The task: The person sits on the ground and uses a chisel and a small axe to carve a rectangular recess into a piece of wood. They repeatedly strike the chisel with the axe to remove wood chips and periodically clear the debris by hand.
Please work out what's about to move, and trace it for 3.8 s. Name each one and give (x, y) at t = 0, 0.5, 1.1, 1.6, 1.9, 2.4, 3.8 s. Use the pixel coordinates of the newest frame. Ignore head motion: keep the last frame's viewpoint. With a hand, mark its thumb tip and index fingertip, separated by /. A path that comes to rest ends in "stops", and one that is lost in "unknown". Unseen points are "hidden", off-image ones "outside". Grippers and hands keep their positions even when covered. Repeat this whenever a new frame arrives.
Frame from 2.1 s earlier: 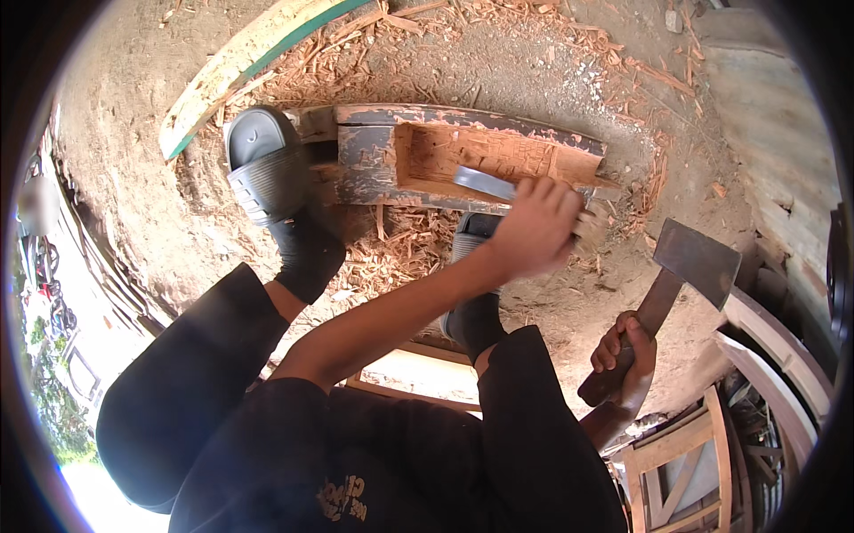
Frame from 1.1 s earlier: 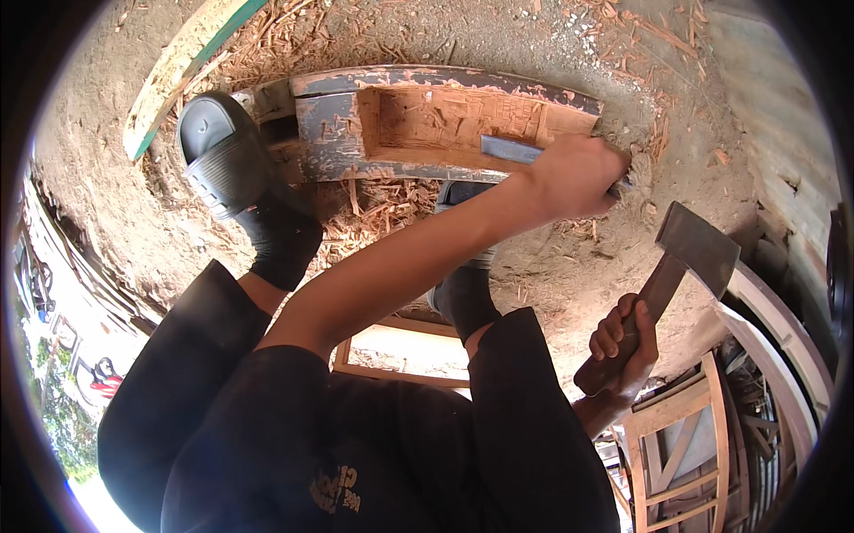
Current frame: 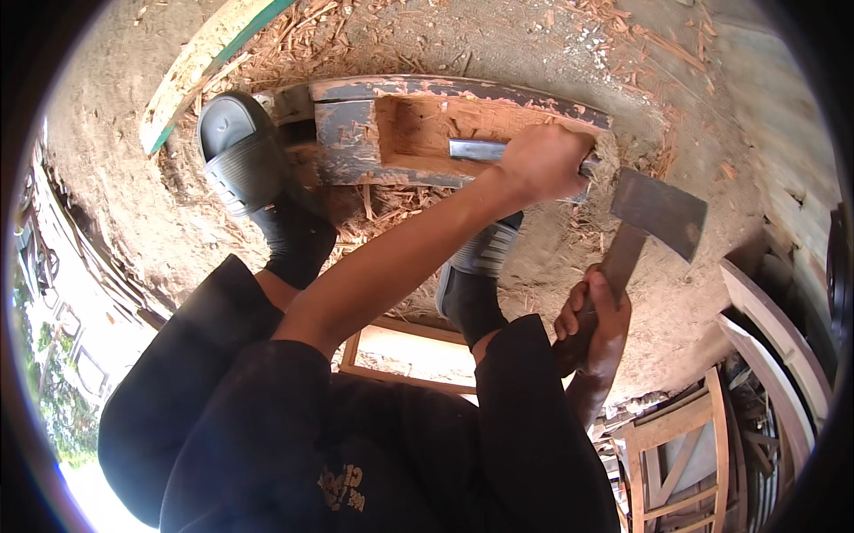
steel chisel with frayed handle: (520, 156) (517, 157) (513, 157) (507, 154) (504, 157) (505, 154) (477, 149)
small axe with wooden handle: (627, 247) (646, 239) (618, 245) (608, 237) (618, 241) (638, 245) (636, 244)
left hand: (577, 176)/(573, 162) (572, 180)/(566, 168) (569, 181)/(564, 167) (562, 179)/(557, 162) (565, 192)/(560, 159) (564, 180)/(568, 140) (556, 192)/(554, 124)
right hand: (610, 272)/(593, 276) (627, 257)/(612, 262) (603, 263)/(593, 268) (588, 258)/(580, 265) (599, 259)/(589, 266) (623, 258)/(608, 262) (619, 255)/(606, 262)

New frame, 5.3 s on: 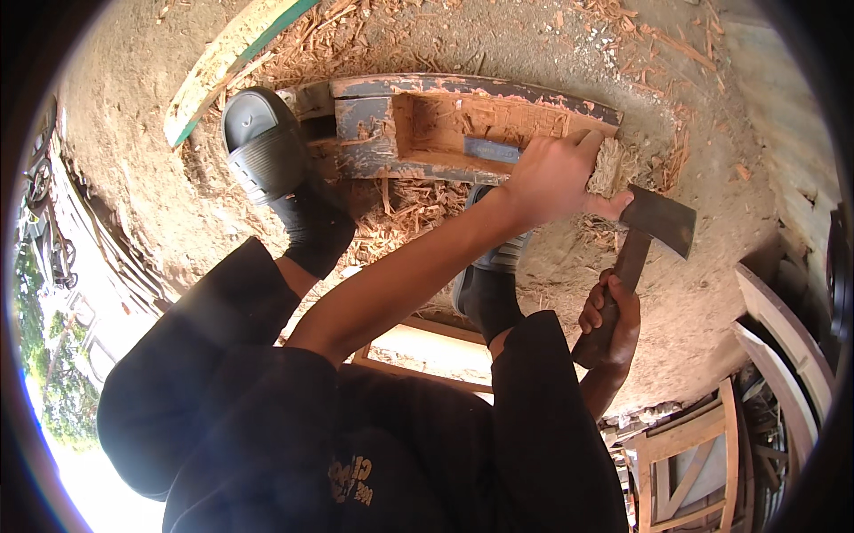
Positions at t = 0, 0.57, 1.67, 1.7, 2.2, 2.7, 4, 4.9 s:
steel chisel with frayed handle: (534, 159) (530, 158) (522, 155) (522, 159) (516, 153) (516, 150) (502, 150) (494, 146)
small axe with wooden handle: (632, 253) (630, 244) (660, 245) (652, 249) (616, 239) (636, 238) (605, 240) (617, 231)
left hand: (624, 207)/(587, 152) (605, 217)/(594, 143) (598, 213)/(568, 159) (598, 215)/(571, 162) (587, 203)/(566, 155) (589, 207)/(564, 152) (575, 205)/(553, 158) (570, 197)/(543, 151)
right hand: (619, 275)/(605, 278) (616, 269)/(601, 277) (629, 260)/(614, 267) (624, 263)/(611, 271) (599, 261)/(589, 272) (616, 253)/(606, 261) (593, 259)/(580, 264) (592, 249)/(582, 254)

